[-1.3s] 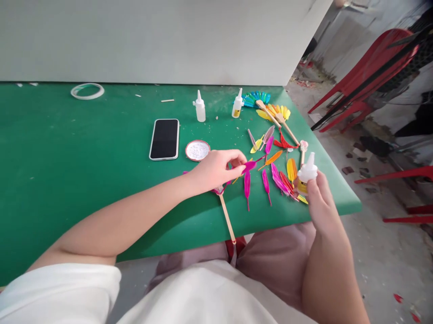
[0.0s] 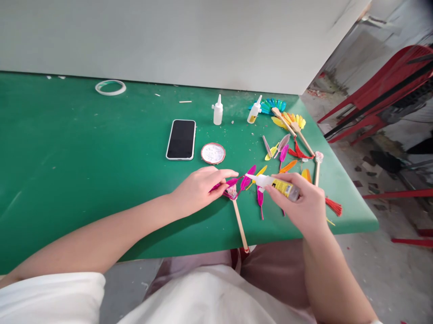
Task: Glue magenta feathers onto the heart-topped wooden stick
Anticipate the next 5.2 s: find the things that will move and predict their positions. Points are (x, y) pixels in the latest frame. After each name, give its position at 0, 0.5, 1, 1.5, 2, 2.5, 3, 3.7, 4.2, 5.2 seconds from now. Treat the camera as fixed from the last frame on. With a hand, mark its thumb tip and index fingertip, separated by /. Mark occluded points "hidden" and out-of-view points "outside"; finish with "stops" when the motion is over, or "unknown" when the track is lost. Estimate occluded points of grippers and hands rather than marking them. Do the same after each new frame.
white glue bottle with yellow label: (277, 186) (279, 186) (283, 189) (279, 190) (283, 187) (296, 170) (292, 175) (279, 188) (260, 202) (255, 204)
magenta feather: (231, 182) (232, 183) (233, 182) (233, 185) (232, 186) (233, 178) (241, 168) (250, 160) (249, 174) (249, 175)
left hand: (226, 185)/(236, 177) (225, 186)/(236, 180) (226, 186)/(237, 179) (227, 188)/(239, 183) (227, 190)/(239, 184) (223, 181)/(237, 173) (239, 174)/(241, 177) (248, 172)/(247, 167) (248, 180)/(251, 165) (248, 184)/(252, 168)
right hand: (268, 186)/(274, 182) (269, 186)/(274, 182) (274, 191)/(278, 184) (271, 190)/(276, 185) (273, 186)/(279, 182) (294, 176)/(294, 166) (282, 186)/(284, 174) (265, 191)/(269, 185) (248, 212)/(244, 196) (245, 212)/(242, 202)

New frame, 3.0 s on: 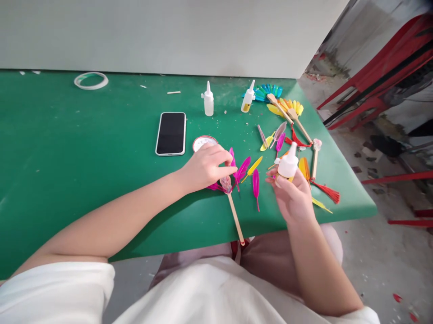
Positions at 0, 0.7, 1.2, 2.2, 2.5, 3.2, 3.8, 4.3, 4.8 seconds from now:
white glue bottle with yellow label: (288, 166) (274, 179) (255, 195) (249, 197) (247, 199) (245, 200) (241, 202) (238, 202) (251, 195)
magenta feather: (233, 160) (243, 152) (243, 166) (243, 168) (242, 168) (238, 165) stops
left hand: (232, 167)/(234, 170) (242, 164)/(241, 160) (242, 173)/(246, 156) (242, 177)/(246, 160) (242, 176)/(247, 160) (237, 173)/(239, 159) (238, 173)/(242, 151) stops
right hand: (277, 177)/(279, 165) (260, 183)/(264, 177) (242, 206)/(238, 190) (240, 206)/(236, 195) (237, 209)/(234, 196) (235, 209)/(232, 196) (234, 211)/(228, 192) (231, 211)/(227, 192) (241, 204)/(235, 189)

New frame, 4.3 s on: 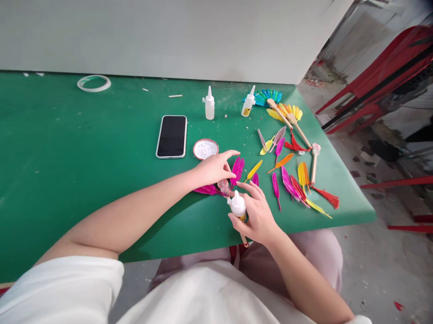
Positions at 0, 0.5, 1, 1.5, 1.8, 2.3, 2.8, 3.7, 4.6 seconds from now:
white glue bottle with yellow label: (237, 206) (251, 199) (240, 201) (237, 201) (235, 206) (238, 205) (239, 205) (238, 207) (275, 186)
left hand: (237, 176)/(241, 155) (237, 177)/(241, 156) (236, 177)/(241, 156) (222, 147)/(225, 135) (168, 134)/(173, 130) (164, 136)/(171, 129) (174, 135)/(175, 128) (189, 140)/(191, 130) (227, 211)/(232, 201)
right hand: (231, 215)/(227, 195) (240, 208)/(234, 193) (231, 209)/(230, 200) (230, 211)/(227, 198) (229, 214)/(226, 199) (230, 212)/(228, 197) (231, 212)/(228, 198) (231, 215)/(227, 198) (263, 189)/(264, 182)

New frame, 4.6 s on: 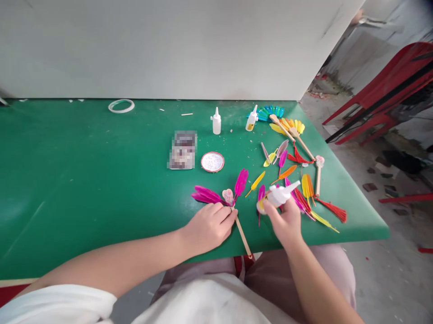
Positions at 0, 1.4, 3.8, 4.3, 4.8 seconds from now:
white glue bottle with yellow label: (277, 197) (254, 158) stops
right hand: (266, 201)/(267, 194) (244, 182)/(248, 186) unknown

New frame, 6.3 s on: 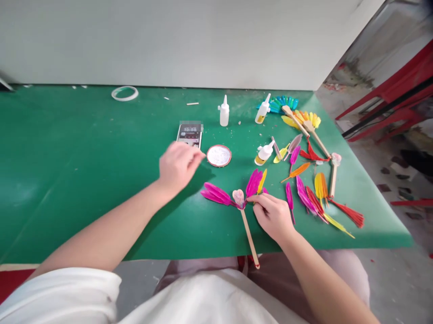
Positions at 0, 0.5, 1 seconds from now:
left hand: (201, 158)/(202, 157) (184, 142)/(186, 136) (188, 142)/(187, 141)

